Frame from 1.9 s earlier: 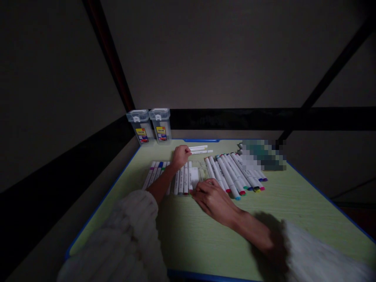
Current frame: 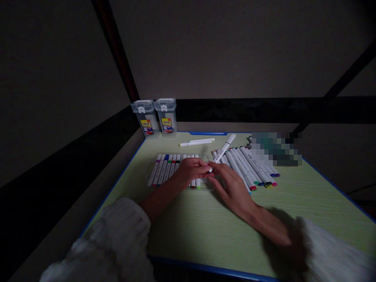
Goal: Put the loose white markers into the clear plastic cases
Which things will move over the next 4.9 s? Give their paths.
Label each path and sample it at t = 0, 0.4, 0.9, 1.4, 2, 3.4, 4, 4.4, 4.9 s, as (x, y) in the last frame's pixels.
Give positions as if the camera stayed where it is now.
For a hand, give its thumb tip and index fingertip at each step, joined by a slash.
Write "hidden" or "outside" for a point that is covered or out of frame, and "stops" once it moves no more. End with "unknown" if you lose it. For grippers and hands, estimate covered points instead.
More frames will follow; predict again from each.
white marker with dark tip: (223, 152) (218, 154) (207, 162) (200, 163) (199, 167) (202, 172) stops
left hand: (215, 168)/(209, 169) (212, 172)/(209, 173) (201, 153)/(199, 153) (202, 154)/(198, 144) (200, 156)/(196, 148) (195, 157)/(199, 154) (197, 161)/(200, 155) stops
right hand: (211, 179)/(207, 166) (212, 179)/(206, 170) (207, 189)/(200, 179) (204, 194)/(196, 186) (206, 193)/(208, 199) (204, 190)/(207, 189) (204, 190)/(200, 181) stops

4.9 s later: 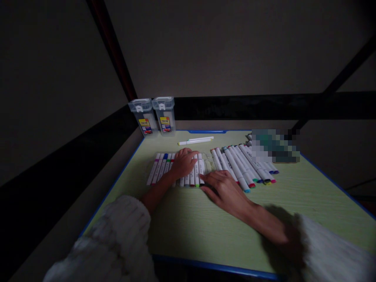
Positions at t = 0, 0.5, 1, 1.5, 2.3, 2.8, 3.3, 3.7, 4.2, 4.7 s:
left hand: (195, 159)/(198, 153) (195, 159)/(200, 152) (195, 159)/(200, 154) (193, 159)/(200, 154) (192, 159)/(199, 155) (192, 158)/(199, 155) (190, 155)/(195, 148) (183, 143)/(184, 137) (182, 144)/(182, 139) (186, 147)/(186, 146)
right hand: (203, 187)/(198, 179) (202, 188)/(199, 181) (202, 188)/(200, 182) (202, 188)/(200, 182) (202, 188)/(200, 185) (201, 188)/(200, 188) (204, 186)/(205, 191) (202, 187)/(206, 191) (202, 188)/(206, 194) (201, 190)/(205, 195)

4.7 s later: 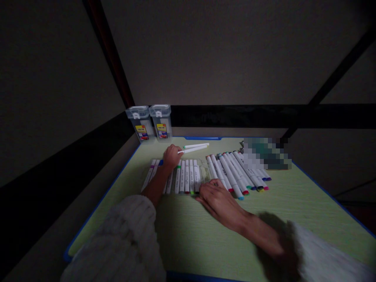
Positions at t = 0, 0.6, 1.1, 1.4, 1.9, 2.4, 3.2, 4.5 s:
white marker with yellow tip: (192, 150) (192, 149) (195, 147) (193, 156) (196, 163) (197, 169) (201, 176) (201, 176)
left hand: (182, 153)/(182, 152) (182, 152)/(183, 151) (183, 144)/(182, 144) (182, 141)/(180, 140) (188, 144)/(187, 143) (195, 149)/(195, 148) (198, 158)/(201, 158) (199, 158)/(199, 158)
right hand: (196, 197)/(200, 203) (197, 197)/(201, 203) (198, 194)/(203, 201) (204, 189)/(205, 195) (204, 189)/(205, 192) (202, 193)/(200, 190) (203, 196)/(199, 186) (204, 196)/(199, 185)

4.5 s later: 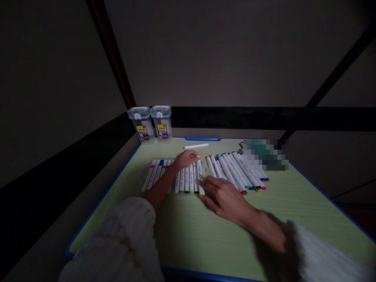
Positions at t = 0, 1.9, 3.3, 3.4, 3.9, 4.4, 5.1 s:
white marker with yellow tip: (200, 176) (207, 172) stops
white marker with green tip: (196, 146) (196, 146) (196, 146) (196, 146) (195, 149) (193, 150) (188, 146)
right hand: (204, 195)/(199, 184) (214, 196)/(214, 196) (206, 197)/(208, 197) stops

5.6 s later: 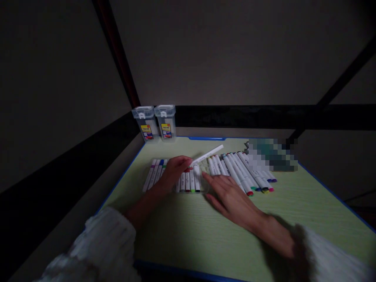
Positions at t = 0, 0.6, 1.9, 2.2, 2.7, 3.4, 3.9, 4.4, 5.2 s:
white marker with green tip: (206, 155) (210, 163) (202, 175) (202, 174) (201, 174) (201, 175) (201, 175) (201, 175) (195, 180)
left hand: (194, 161)/(193, 163) (208, 178)/(205, 179) (202, 154)/(205, 158) (205, 158)/(206, 154) (202, 159)/(203, 156) (200, 161)/(200, 158) (199, 161)/(199, 157) (199, 160)/(199, 156) (160, 155)/(162, 156)
right hand: (209, 195)/(202, 175) (209, 194)/(203, 170) (206, 197)/(198, 183) (206, 194)/(200, 187) (204, 193)/(201, 192) (206, 191)/(206, 193) (206, 192)/(204, 194) (206, 192)/(202, 191) (208, 196)/(211, 199)

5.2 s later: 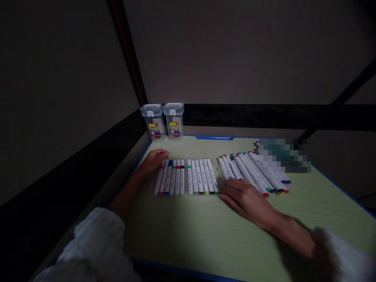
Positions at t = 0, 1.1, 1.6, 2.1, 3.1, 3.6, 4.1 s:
white marker with blue cap: (168, 177) (168, 177) (168, 177) (172, 192) (179, 182) (194, 184) (209, 181)
left hand: (168, 153)/(170, 155) (179, 165)/(178, 166) (175, 170)/(176, 174) (175, 169)/(173, 175) (179, 161)/(177, 161) (191, 164)/(192, 165) (188, 166)/(194, 169)
right hand: (221, 196)/(224, 199) (221, 192)/(231, 202) (220, 193)/(230, 202) (198, 212)/(208, 214) (199, 212)/(209, 214) (207, 209)/(204, 208) (218, 199)/(218, 204)

